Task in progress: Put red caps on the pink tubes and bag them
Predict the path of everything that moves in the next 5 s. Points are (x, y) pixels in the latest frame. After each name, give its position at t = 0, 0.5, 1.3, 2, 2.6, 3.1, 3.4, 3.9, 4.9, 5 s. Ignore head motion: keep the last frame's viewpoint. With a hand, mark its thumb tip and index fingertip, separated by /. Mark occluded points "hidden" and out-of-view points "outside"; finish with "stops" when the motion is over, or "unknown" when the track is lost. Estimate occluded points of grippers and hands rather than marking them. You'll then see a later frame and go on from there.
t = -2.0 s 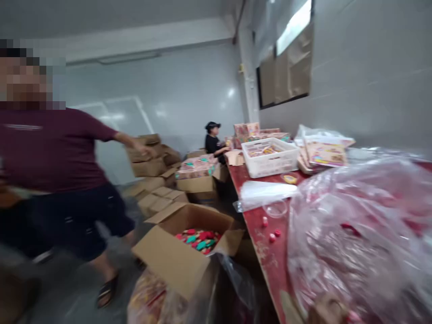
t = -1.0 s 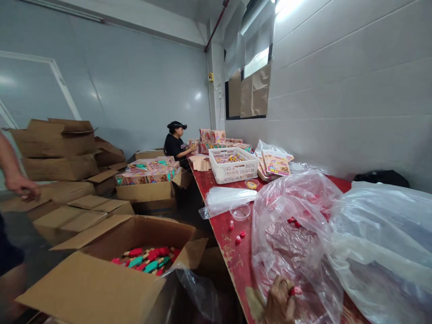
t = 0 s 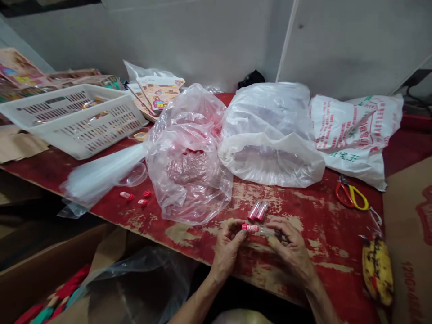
pink tube with red base and clear cover: (250, 228) (257, 235) (253, 240) (271, 235) (279, 233) (278, 234) (271, 231) stops
left hand: (247, 231)/(244, 224) (249, 234)/(251, 227) (248, 237)/(248, 239) (225, 218)/(229, 214) stops
right hand: (270, 234)/(265, 227) (261, 241)/(256, 233) (257, 247)/(252, 235) (273, 241)/(273, 227) (276, 238)/(277, 224) (282, 230)/(284, 215) (274, 235)/(278, 217) (272, 235)/(268, 221) (276, 231)/(279, 216) (274, 233)/(279, 217)

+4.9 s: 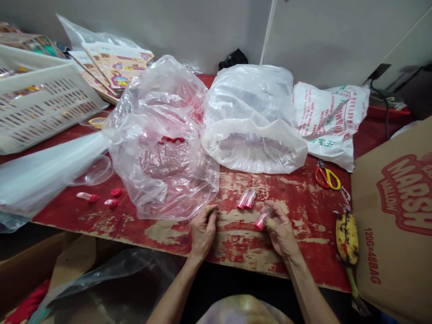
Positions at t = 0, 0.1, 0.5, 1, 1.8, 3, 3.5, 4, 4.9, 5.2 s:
pink tube with red base and clear cover: (263, 219) (262, 218) (256, 218) (257, 218) (259, 216) (255, 203) stops
pink tube with red base and clear cover: hidden hidden hidden hidden hidden hidden (181, 182) (180, 181) (245, 222) (246, 222)
clear plastic cap: hidden hidden hidden hidden hidden hidden hidden (266, 144) (261, 218) (259, 224)
left hand: (214, 212)/(218, 207) (214, 212)/(218, 207) (214, 212)/(218, 207) (214, 212)/(218, 207) (201, 203)/(206, 199) (182, 145)/(181, 149) (186, 184)/(180, 184) (184, 186)/(180, 182) (240, 227)/(236, 219) (240, 227)/(240, 218)
right hand: (265, 218)/(267, 202) (263, 220)/(267, 204) (257, 223)/(252, 208) (262, 224)/(259, 209) (260, 222)/(264, 207) (264, 164)/(260, 161) unknown

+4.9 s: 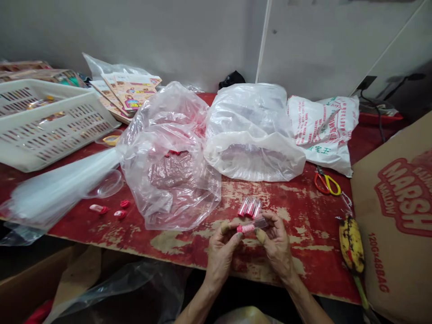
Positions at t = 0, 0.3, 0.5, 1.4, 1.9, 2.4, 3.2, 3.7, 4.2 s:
pink tube with red base and clear cover: (246, 229) (248, 229) (249, 231) (258, 234) (258, 235) (263, 230) (270, 222) (270, 221) (271, 225)
clear plastic cap: (262, 224) (261, 230) (259, 233) hidden hidden hidden hidden hidden hidden
left hand: (242, 233)/(238, 226) (242, 234)/(242, 225) (243, 235)/(244, 227) (213, 224)/(218, 218) stops
right hand: (258, 228)/(263, 217) (255, 235)/(260, 222) (252, 238)/(257, 224) (259, 239)/(257, 227) (261, 241)/(260, 229) (261, 234)/(264, 222) (273, 227)/(269, 214) (270, 225)/(268, 212) (280, 220)/(278, 209)

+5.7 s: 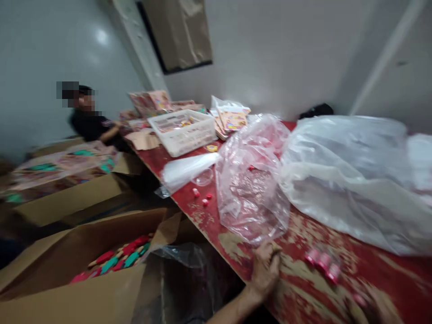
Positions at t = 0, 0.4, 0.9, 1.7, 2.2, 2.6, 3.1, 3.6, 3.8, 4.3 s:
pink tube with red base and clear cover: (325, 262) (325, 262) (325, 262) (325, 262) (325, 262) (325, 262) (325, 262) (352, 283) (359, 294) (368, 298)
pink tube with red base and clear cover: (334, 271) (334, 271) (334, 271) (357, 280) (371, 295) (382, 304) (282, 258) (287, 266) (283, 258) hidden
pink tube with red base and clear cover: (360, 300) (360, 297) (350, 271) (277, 241) (277, 242) (276, 242) (281, 243) (286, 242) (284, 241) hidden
left hand: (274, 256)/(284, 257) (283, 254)/(286, 246) (281, 244)/(278, 231) (282, 245)/(278, 227) (281, 246)/(278, 227) (280, 245)/(275, 224) (282, 242)/(283, 232) (292, 252)/(291, 251) (297, 261)/(291, 256) (295, 259)/(295, 251)
right hand: (334, 285)/(336, 269) (349, 296)/(367, 274) (342, 267)/(341, 250) (378, 297)/(370, 271) (375, 304)/(379, 281) (387, 312)/(402, 292) (286, 263)/(290, 240) (353, 275)/(352, 268) (360, 284)/(358, 274) (375, 310)/(371, 277)

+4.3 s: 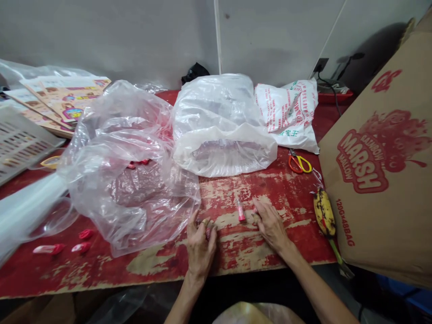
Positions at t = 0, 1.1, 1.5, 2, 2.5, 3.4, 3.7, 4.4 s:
pink tube with red base and clear cover: (240, 211) (240, 211) (247, 209) (257, 206) (259, 211) (229, 240) (206, 264) hidden
pink tube with red base and clear cover: (257, 212) (223, 226) (214, 223) (216, 226) (217, 225) (222, 246) (199, 278) hidden
pink tube with red base and clear cover: hidden hidden hidden hidden hidden (222, 246) (201, 280) hidden
left hand: (213, 226)/(212, 219) (209, 221)/(209, 213) (218, 221)/(214, 213) (218, 224)/(211, 209) (219, 226)/(216, 222) (224, 236)/(222, 222) (196, 262)/(201, 243) unknown
right hand: (262, 216)/(254, 200) (224, 231)/(220, 206) (260, 203)/(258, 193) (255, 209)/(253, 196) (255, 212)/(254, 203) (232, 232)/(236, 213) (214, 252)/(213, 226) outside

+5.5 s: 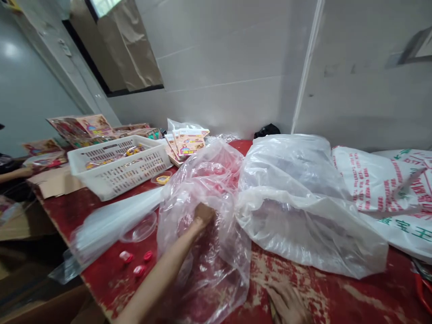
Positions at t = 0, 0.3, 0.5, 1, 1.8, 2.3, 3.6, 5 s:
pink tube with red base and clear cover: hidden hidden hidden hidden hidden (218, 244) (246, 318) outside

